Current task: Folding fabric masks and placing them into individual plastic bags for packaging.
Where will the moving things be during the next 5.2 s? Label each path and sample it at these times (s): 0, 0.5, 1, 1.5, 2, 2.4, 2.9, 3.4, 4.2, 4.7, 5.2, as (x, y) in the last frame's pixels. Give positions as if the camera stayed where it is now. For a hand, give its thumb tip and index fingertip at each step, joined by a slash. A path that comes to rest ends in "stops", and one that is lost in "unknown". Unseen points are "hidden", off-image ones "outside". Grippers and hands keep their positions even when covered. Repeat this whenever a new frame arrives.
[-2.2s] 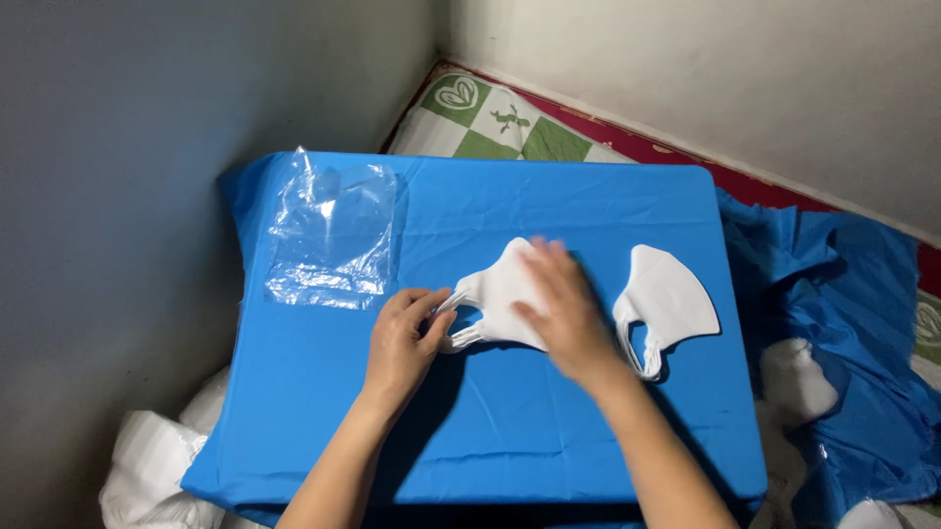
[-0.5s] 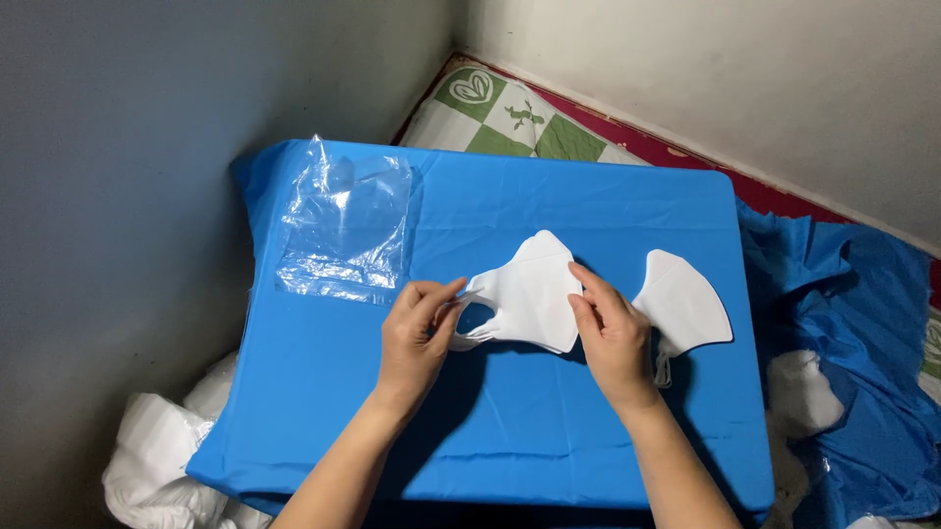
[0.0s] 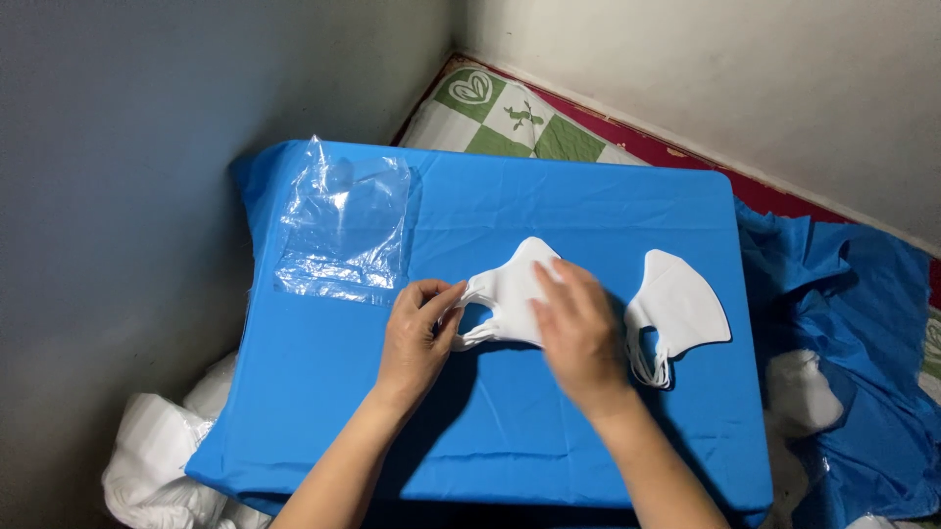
white fabric mask: (679, 303) (679, 303) (679, 303) (677, 307) (684, 315) (547, 310) (525, 298) (528, 297) (528, 297) (528, 297) hidden
white fabric mask: hidden hidden hidden hidden (675, 298) (675, 298) (675, 298) (675, 298) (676, 305) (678, 309) (540, 319)
left hand: (459, 308)/(465, 284) (450, 308)/(464, 290) (461, 309)/(458, 283) (449, 304)/(451, 281) (464, 326)/(462, 290) (470, 324)/(463, 281) (454, 306)/(462, 285) (452, 307)/(463, 288) (460, 306)/(452, 280) (456, 314)/(454, 284) (488, 358)/(464, 287)
right hand: (535, 298)/(532, 265) (460, 355)/(474, 276) (539, 332)/(561, 269) (691, 314)/(725, 279) (729, 325)/(738, 319) (595, 325)/(597, 288) (572, 305)/(571, 271) (458, 358)/(466, 280) (691, 317)/(728, 279) (721, 314)/(728, 313) (587, 337)/(595, 300)

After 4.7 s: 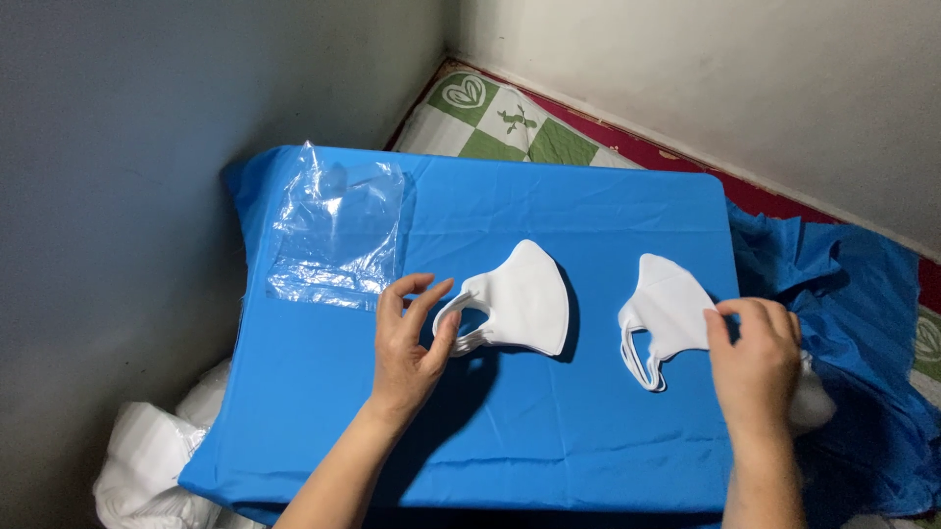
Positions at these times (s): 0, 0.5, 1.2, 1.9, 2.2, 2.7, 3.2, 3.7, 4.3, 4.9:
white fabric mask: (672, 306) (535, 317) (519, 296) (524, 299) (524, 299) (524, 299) hidden hidden hidden hidden
white fabric mask: hidden (674, 300) (674, 300) (668, 305) (666, 308) (603, 395) (526, 297) (521, 296) (525, 298) hidden
white fabric mask: hidden hidden hidden hidden hidden (669, 308) (669, 308) (669, 308) (665, 311) (548, 315)
left hand: (452, 314)/(450, 283) (484, 357)/(460, 286) (445, 315)/(459, 287) (454, 312)/(429, 267) (462, 316)/(436, 269) (466, 400)/(452, 288) (446, 313)/(447, 279) (445, 314)/(454, 290) (464, 330)/(466, 301) (486, 338)/(482, 296)
right hand: (714, 311)/(721, 309) (582, 335)/(590, 298) (561, 307)/(545, 285) (683, 311)/(717, 282) (690, 307)/(706, 293) (646, 381)/(643, 365) (568, 304)/(570, 269) (563, 303)/(550, 280) (682, 321)/(702, 304) (589, 325)/(594, 282)

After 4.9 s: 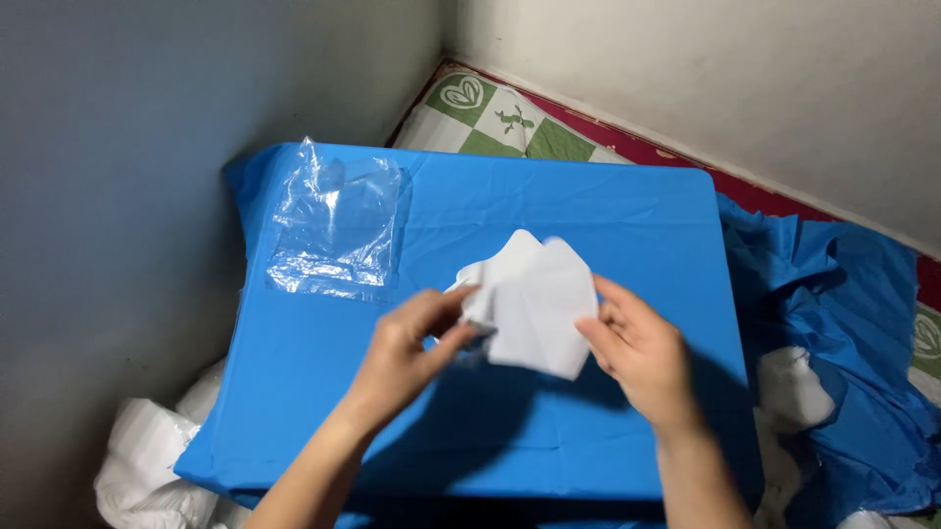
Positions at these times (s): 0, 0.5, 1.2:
white fabric mask: (540, 309) (518, 286) (521, 292)
stack of white fabric masks: (506, 262) (506, 262) (532, 290)
left hand: (480, 332)/(476, 291) (460, 294)/(450, 272) (518, 298)/(491, 268)
right hand: (583, 321)/(588, 278) (552, 294)/(557, 256) (537, 308)/(565, 255)

